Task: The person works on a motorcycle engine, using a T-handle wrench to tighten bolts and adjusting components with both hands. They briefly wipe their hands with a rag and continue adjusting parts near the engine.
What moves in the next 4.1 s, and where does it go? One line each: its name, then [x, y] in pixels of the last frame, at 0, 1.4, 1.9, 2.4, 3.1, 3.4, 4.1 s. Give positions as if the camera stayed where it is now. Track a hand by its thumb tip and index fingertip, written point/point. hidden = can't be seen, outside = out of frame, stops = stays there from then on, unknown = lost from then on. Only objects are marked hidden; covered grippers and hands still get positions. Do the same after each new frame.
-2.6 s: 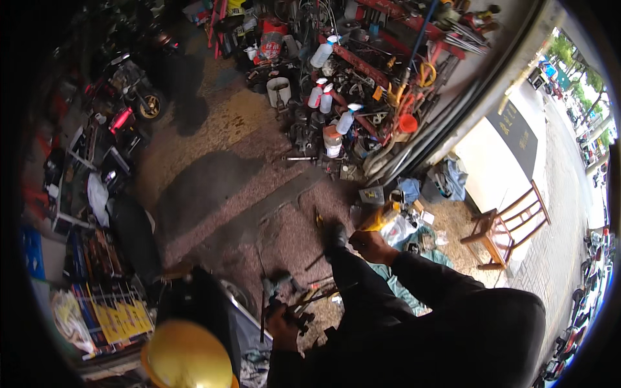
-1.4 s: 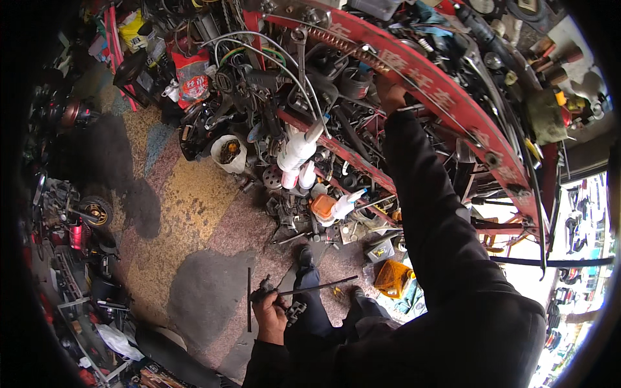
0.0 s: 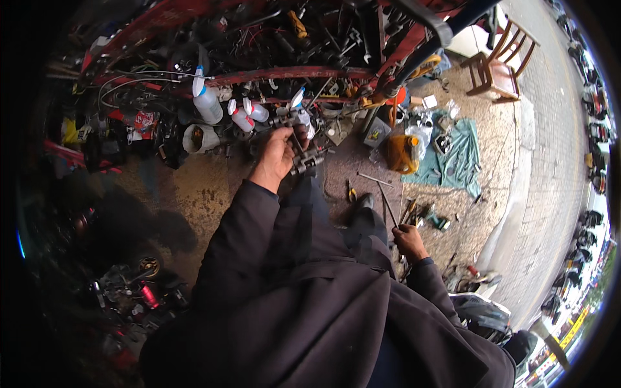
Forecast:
T-handle wrench: [389, 208] [325, 208] [325, 204] [322, 204] [323, 200] [333, 196] [407, 231]
left hand: [288, 128]/[299, 127] [234, 53]/[229, 45] [215, 32]/[208, 23] [222, 20]/[210, 15] [214, 16]/[218, 15] [222, 25]/[220, 26] [354, 233]/[354, 230]
right hand: [394, 228]/[394, 236] [319, 220]/[316, 220] [318, 219]/[317, 219] [316, 220]/[316, 219] [317, 216]/[317, 215] [326, 211]/[323, 210] [394, 232]/[392, 226]

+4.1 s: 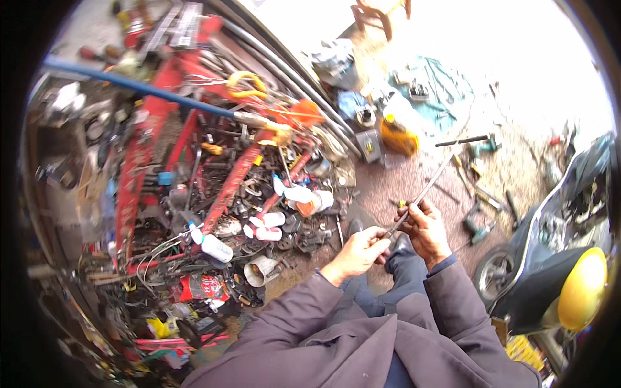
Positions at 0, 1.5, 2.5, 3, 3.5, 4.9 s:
T-handle wrench: [426, 189] [487, 199] [487, 199] [487, 199] [487, 199] hidden
stained blue and white patterned rag: hidden [557, 232] [557, 232] [557, 232] [561, 246] [575, 218]
small dark metal socket: [388, 234] [293, 167] [476, 156] [506, 95] [532, 97] hidden
left hand: [381, 240]/[383, 237] [299, 171]/[304, 170] [482, 159]/[481, 159] [508, 102]/[506, 104] [533, 102]/[530, 103] [566, 179]/[566, 183]
right hand: [411, 203]/[408, 200] [439, 213]/[441, 211] [510, 269]/[507, 270] [546, 209]/[543, 212] [557, 236]/[556, 245] [571, 202]/[570, 208]

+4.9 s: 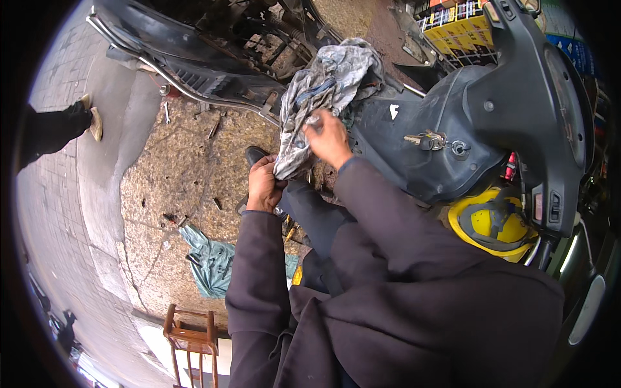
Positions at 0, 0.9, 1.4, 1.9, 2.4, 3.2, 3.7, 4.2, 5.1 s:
stained blue and white patterned rag: [323, 92] [282, 111] [271, 125] [268, 138] [242, 119] [241, 157] [234, 207] [314, 375] [344, 303]
large yellow-handled snips: hidden hidden hidden hidden [311, 112] [359, 82] [389, 77] [233, 180] [282, 272]
left hand: [278, 162]/[281, 154] [233, 166]/[247, 152] [230, 180]/[242, 164] [243, 174]/[214, 149] [169, 162]/[180, 132] [217, 228]/[217, 214] [251, 248]/[261, 216] outside/[345, 383] [377, 327]/[372, 313]
right hand: [308, 130]/[315, 120] [325, 120]/[326, 117] [308, 116]/[313, 104] [333, 103]/[333, 92] [316, 126]/[314, 122] [350, 85]/[352, 84] [373, 79]/[370, 80] [247, 231]/[243, 223] [292, 285]/[288, 279]

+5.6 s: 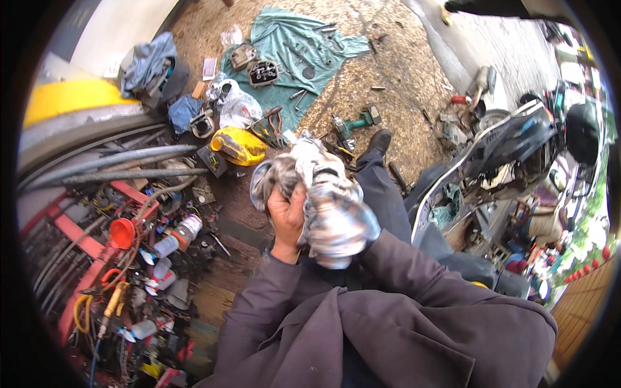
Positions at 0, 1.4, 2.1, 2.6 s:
stained blue and white patterned rag: [318, 197] [410, 305] [368, 294] [383, 272]
left hand: [300, 193]/[299, 173] [405, 323]/[409, 308] [360, 300]/[368, 285] [339, 237]/[365, 234]
right hand: [320, 207]/[309, 190] [410, 307]/[419, 298] [372, 303]/[373, 294] [443, 281]/[435, 279]

